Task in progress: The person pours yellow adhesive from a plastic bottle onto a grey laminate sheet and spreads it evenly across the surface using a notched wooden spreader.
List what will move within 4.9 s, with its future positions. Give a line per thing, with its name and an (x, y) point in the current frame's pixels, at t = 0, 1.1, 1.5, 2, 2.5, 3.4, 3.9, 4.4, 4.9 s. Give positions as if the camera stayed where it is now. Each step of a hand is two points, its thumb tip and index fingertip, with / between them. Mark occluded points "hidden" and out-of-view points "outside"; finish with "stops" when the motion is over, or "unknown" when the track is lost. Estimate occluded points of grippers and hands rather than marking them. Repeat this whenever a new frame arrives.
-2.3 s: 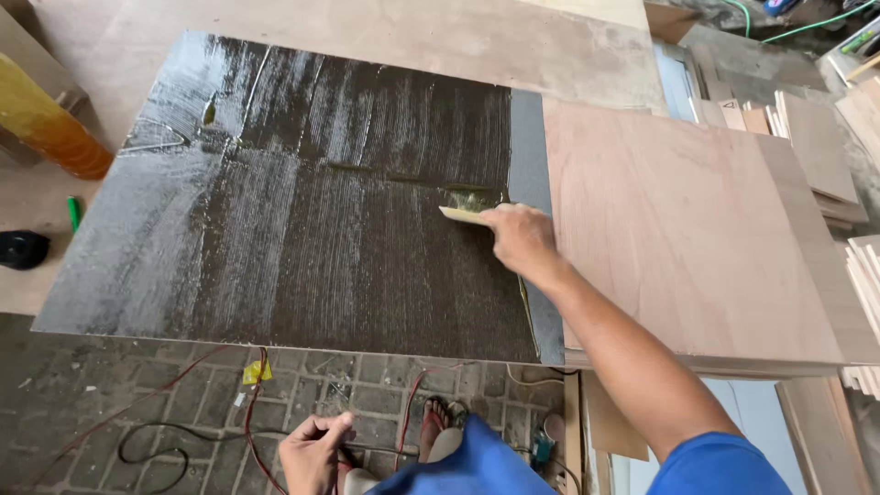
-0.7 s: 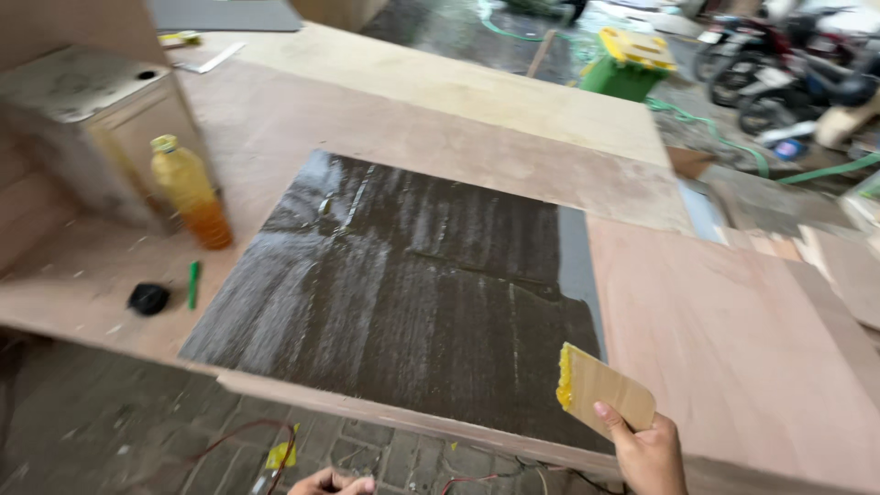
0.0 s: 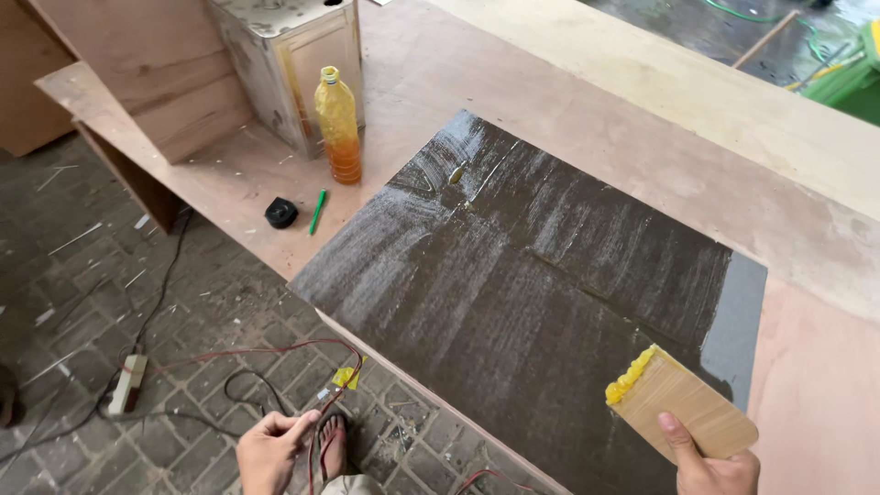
grey laminate sheet: (529, 282) (529, 282) (529, 282) (529, 282) (529, 282) (503, 269) (476, 243) (456, 246) (519, 347)
notched wooden spreader: (681, 406) (595, 396) (594, 395) (539, 359) (470, 307) (428, 368) (410, 377) (575, 363) outside
left hand: (313, 412)/(301, 433) (262, 206)/(244, 237) (269, 199)/(267, 215) (355, 114)/(323, 127) (280, 58)/(329, 94) (525, 110)/(496, 120) (501, 86)/(470, 91) (308, 148)/(303, 154) outside
right hand: (667, 413)/(684, 420) (573, 397)/(605, 393) (572, 393)/(606, 389) (517, 356)/(556, 360) (454, 299)/(503, 300) (424, 362)/(440, 383) (410, 377)/(417, 372) (573, 364)/(581, 360) outside

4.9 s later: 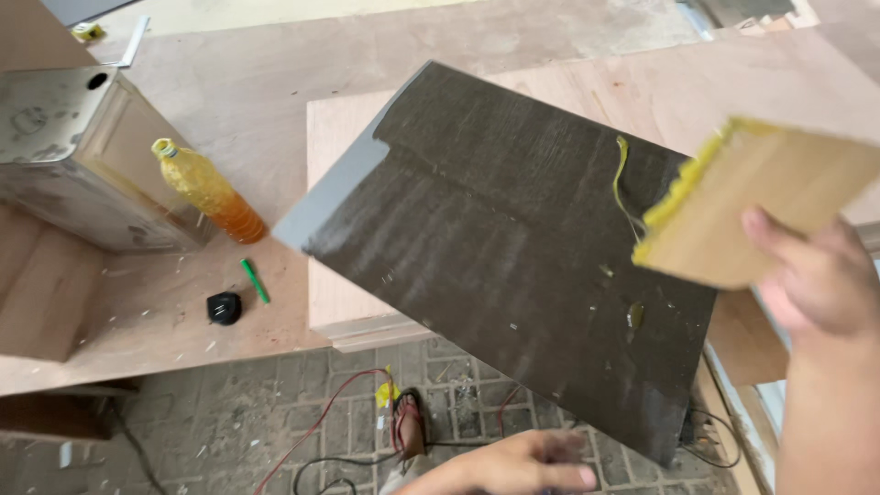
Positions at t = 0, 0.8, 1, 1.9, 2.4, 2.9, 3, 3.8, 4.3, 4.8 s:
grey laminate sheet: (516, 234) (512, 221) (499, 226) (441, 182) (394, 166) (380, 185) (374, 172) (412, 181) (408, 187) (388, 186)
notched wooden spreader: (753, 199) (710, 312) (715, 288) (355, 93) (343, 125) (303, 83) (329, 109) (384, 126) (363, 160) (353, 170)
left hand: (574, 466)/(579, 438) (332, 222)/(298, 233) (297, 251)/(277, 254) (314, 301)/(304, 307) (299, 295)/(296, 302) (300, 298)/(296, 305) (299, 297)/(294, 305) (311, 288)/(299, 263) stops
right hand: (751, 216)/(762, 159) (719, 297)/(722, 308) (720, 275)/(722, 281) (343, 83)/(364, 84) (324, 97)/(335, 107) (298, 72)/(302, 73) (317, 94)/(330, 95) (375, 120)/(391, 123) (357, 152)/(376, 156) (340, 157)/(364, 160)

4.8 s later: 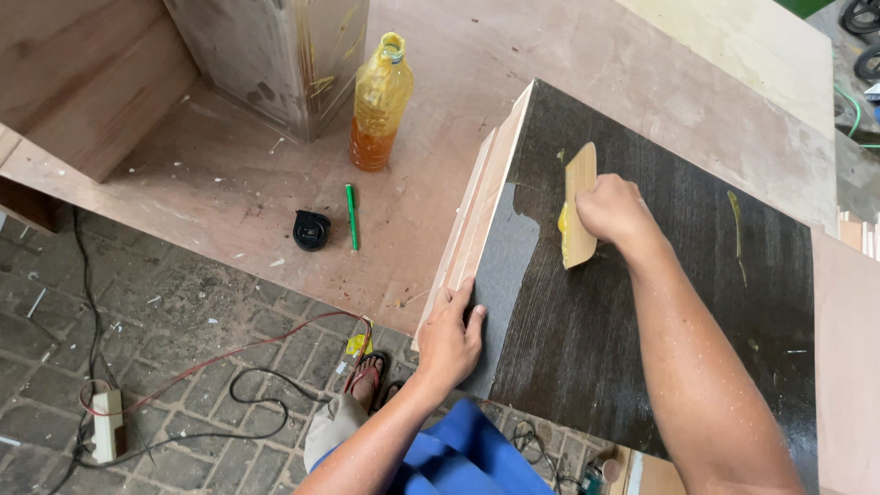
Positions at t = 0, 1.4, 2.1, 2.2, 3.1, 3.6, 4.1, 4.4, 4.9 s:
grey laminate sheet: (639, 275) (678, 312) (653, 305) (651, 307) (652, 295) (636, 300) (636, 300) (633, 271) (630, 254)
notched wooden spreader: (579, 206) (543, 235) (506, 247) (503, 250) (507, 265) (450, 376) (602, 216) (568, 86) (549, 69)
left hand: (478, 307)/(471, 276) (462, 371)/(458, 337) (455, 362)/(452, 334) (456, 364)/(453, 337) (458, 360)/(452, 339) (376, 375)/(376, 357) (455, 400)/(447, 339) (460, 381)/(457, 326) (464, 373)/(455, 327)
right hand: (585, 192)/(591, 201) (559, 266)/(551, 264) (521, 268)/(512, 253) (519, 270)/(511, 255) (519, 279)/(505, 264) (484, 398)/(455, 380) (613, 235)/(609, 234) (593, 97)/(574, 102) (576, 82)/(559, 78)

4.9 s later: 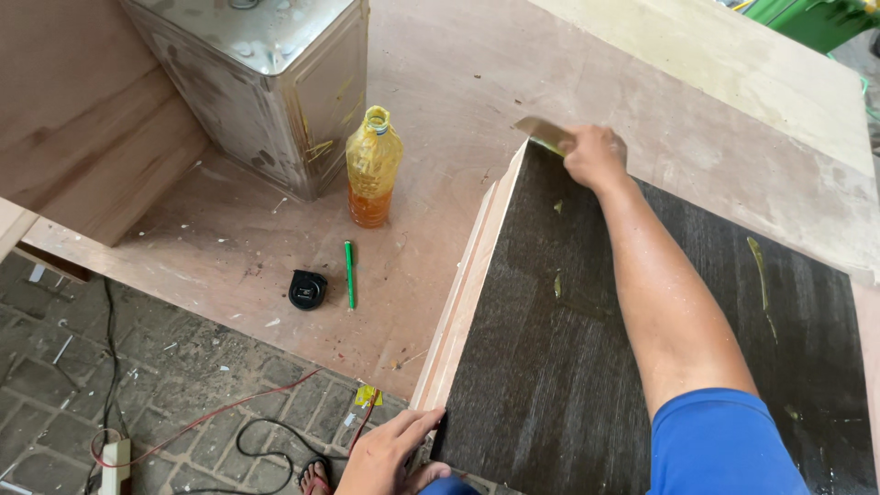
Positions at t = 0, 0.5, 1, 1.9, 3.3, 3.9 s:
grey laminate sheet: (633, 337) (624, 339) (617, 336) (647, 377) (647, 358) (661, 415)
notched wooden spreader: (546, 135) (546, 153) (545, 149) (472, 469) (562, 236) outside
left hand: (452, 466)/(444, 410) (451, 467)/(444, 415) (447, 464)/(442, 414) (377, 424)/(388, 392) (447, 472)/(445, 411) (439, 486)/(445, 422)
right hand: (574, 147)/(557, 143) (573, 162)/(544, 155) (574, 180)/(543, 165) outside/(471, 473) (603, 263)/(575, 243) outside

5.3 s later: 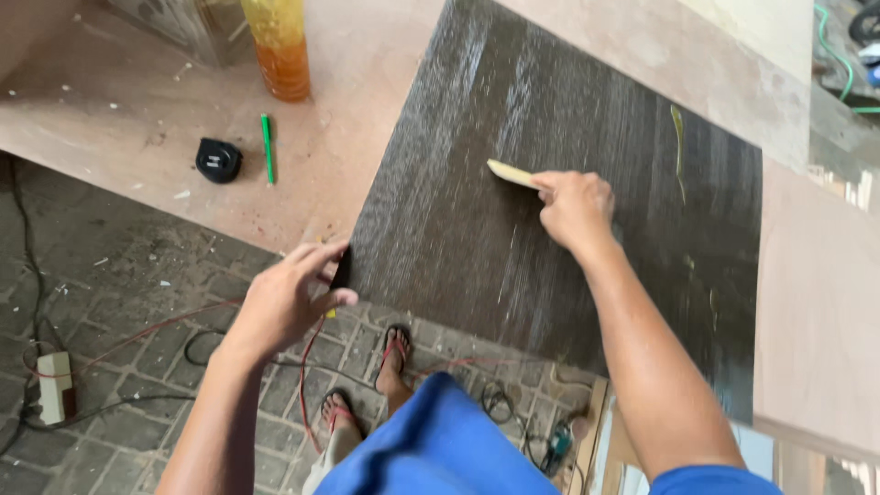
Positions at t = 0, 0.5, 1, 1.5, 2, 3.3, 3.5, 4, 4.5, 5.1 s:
grey laminate sheet: (571, 213) (572, 224) (577, 190) (579, 190) (566, 212) (581, 189) (582, 207) (565, 227) (584, 214) (577, 213)
notched wooden spreader: (517, 175) (500, 384) (620, 55) (601, 66) (566, 297) (650, 73) (642, 143) (602, 347) (752, 205) (693, 86)
left hand: (349, 303)/(349, 245) (343, 298)/(320, 250) (445, 341)/(447, 344) (451, 335)/(453, 350) (449, 332)/(453, 342) (446, 336)/(448, 348) (454, 331)/(457, 345) (452, 325)/(458, 333) (547, 382)/(548, 393) (584, 376)/(589, 386)
right hand: (548, 194)/(531, 181) (544, 395)/(521, 391) (647, 76)/(629, 77) (631, 83)/(615, 76) (597, 323)/(575, 295) (664, 104)/(677, 96) (673, 159)/(650, 146) (635, 380)/(606, 351) (762, 218)/(757, 227) (706, 104)/(710, 106)

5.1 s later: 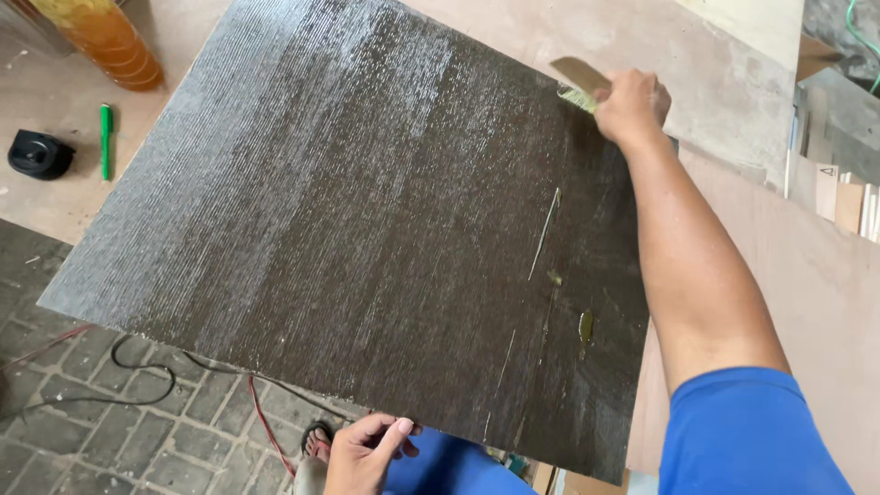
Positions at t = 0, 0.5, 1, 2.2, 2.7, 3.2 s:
grey laminate sheet: (399, 227) (385, 238) (355, 246) (383, 226) (372, 261) (378, 235)
notched wooden spreader: (582, 78) (530, 230) (473, 480) (604, 170) (562, 402) (640, 402)
left hand: (408, 423)/(418, 435) (407, 427)/(408, 449) (403, 425)/(408, 436) (404, 426)/(406, 450) (406, 425)/(406, 446) (406, 428)/(405, 458)
right hand: (596, 99)/(605, 102) (573, 260)/(545, 240) outside (646, 193)/(621, 180) (597, 439)/(569, 401) (639, 420)/(640, 410)

